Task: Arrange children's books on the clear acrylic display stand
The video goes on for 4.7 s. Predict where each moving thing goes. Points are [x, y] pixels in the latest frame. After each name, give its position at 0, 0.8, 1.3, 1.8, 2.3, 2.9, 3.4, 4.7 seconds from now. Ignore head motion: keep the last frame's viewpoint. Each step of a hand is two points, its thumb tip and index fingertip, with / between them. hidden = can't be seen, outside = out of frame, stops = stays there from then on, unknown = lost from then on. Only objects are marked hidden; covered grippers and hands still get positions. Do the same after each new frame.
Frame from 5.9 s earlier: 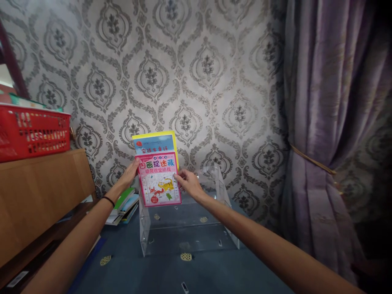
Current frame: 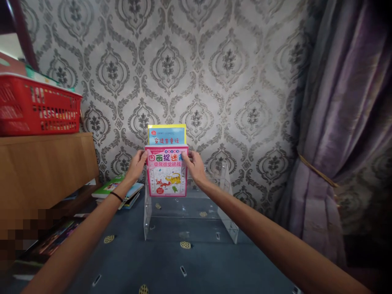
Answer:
left hand: [148, 152]/[148, 156] [147, 157]/[148, 161] [146, 157]/[149, 162] [148, 159]/[149, 163] [149, 155]/[148, 161] [147, 159]/[149, 161] stops
right hand: [183, 153]/[183, 155] [180, 161]/[181, 162] [180, 163]/[181, 165] [180, 163]/[181, 165] [180, 162]/[182, 167] [179, 166]/[182, 167] [181, 167]/[182, 166] [181, 165]/[183, 162]

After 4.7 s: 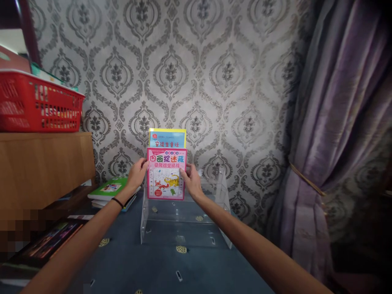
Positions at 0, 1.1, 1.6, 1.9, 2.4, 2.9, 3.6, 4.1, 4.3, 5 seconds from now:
left hand: [148, 161]/[150, 164] [149, 160]/[148, 166] [149, 165]/[150, 162] [148, 167]/[149, 163] [148, 166]/[149, 166] [149, 164]/[148, 167] [149, 165]/[149, 167] [149, 167]/[147, 160] [150, 169]/[147, 161] [148, 170]/[145, 166]

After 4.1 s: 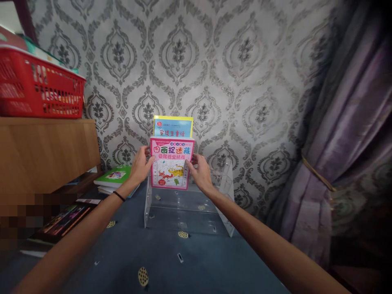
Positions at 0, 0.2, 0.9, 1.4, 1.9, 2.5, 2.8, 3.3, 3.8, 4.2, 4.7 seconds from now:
pink picture puzzle book: [171, 165] [171, 164] [171, 166] [171, 166] [171, 165] [183, 164] [200, 163] [212, 166] stops
left hand: [154, 156]/[151, 149] [154, 157]/[151, 149] [152, 159]/[149, 155] [153, 160]/[151, 159] [159, 160]/[156, 158] [171, 159]/[165, 159] [187, 158]/[180, 161] [192, 159]/[189, 165] [188, 160]/[186, 165] stops
right hand: [187, 160]/[188, 155] [188, 162]/[189, 155] [189, 164]/[190, 157] [188, 164]/[189, 157] [191, 163]/[190, 155] [202, 159]/[201, 155] [216, 158]/[215, 154] [230, 160]/[230, 156] [229, 159]/[229, 157] [231, 160]/[230, 156] [236, 152]/[231, 158]

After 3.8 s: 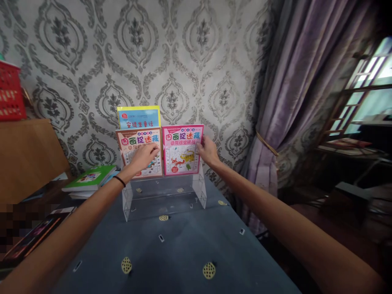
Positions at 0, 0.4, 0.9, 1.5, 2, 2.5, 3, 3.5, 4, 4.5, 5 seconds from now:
left hand: [158, 150]/[157, 155] [157, 151]/[156, 156] [158, 152]/[156, 156] [139, 148]/[140, 149] [125, 145]/[122, 141] [123, 140]/[119, 148] [121, 141]/[119, 149] [123, 145]/[122, 144] [123, 145]/[121, 142] [140, 138]/[141, 129] [158, 129]/[163, 126]
right hand: [196, 143]/[196, 141] [197, 144]/[197, 140] [200, 136]/[198, 142] [196, 137]/[202, 124] [168, 144]/[160, 137] [167, 142]/[161, 133] [160, 149]/[155, 138] [163, 151]/[155, 142] [167, 150]/[160, 142] [192, 143]/[196, 129] [194, 148]/[198, 137]

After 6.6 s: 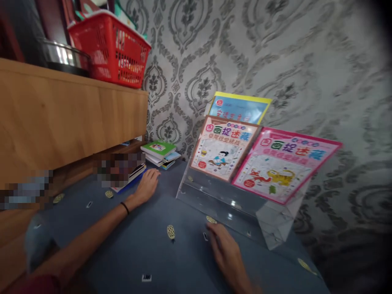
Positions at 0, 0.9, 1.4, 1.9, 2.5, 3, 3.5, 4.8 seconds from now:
black and orange animal book with lion cover: [120, 167] [120, 170] [125, 176] [131, 183] [148, 203] [160, 219] [151, 207] [148, 206]
left hand: [157, 182]/[162, 178] [136, 176]/[131, 171] unknown
right hand: [211, 234]/[203, 226] [181, 226]/[173, 225] [180, 227]/[173, 227] [179, 222]/[174, 217] [171, 201]/[170, 196] [179, 199]/[165, 200] [184, 201]/[171, 199] [161, 216]/[161, 223]

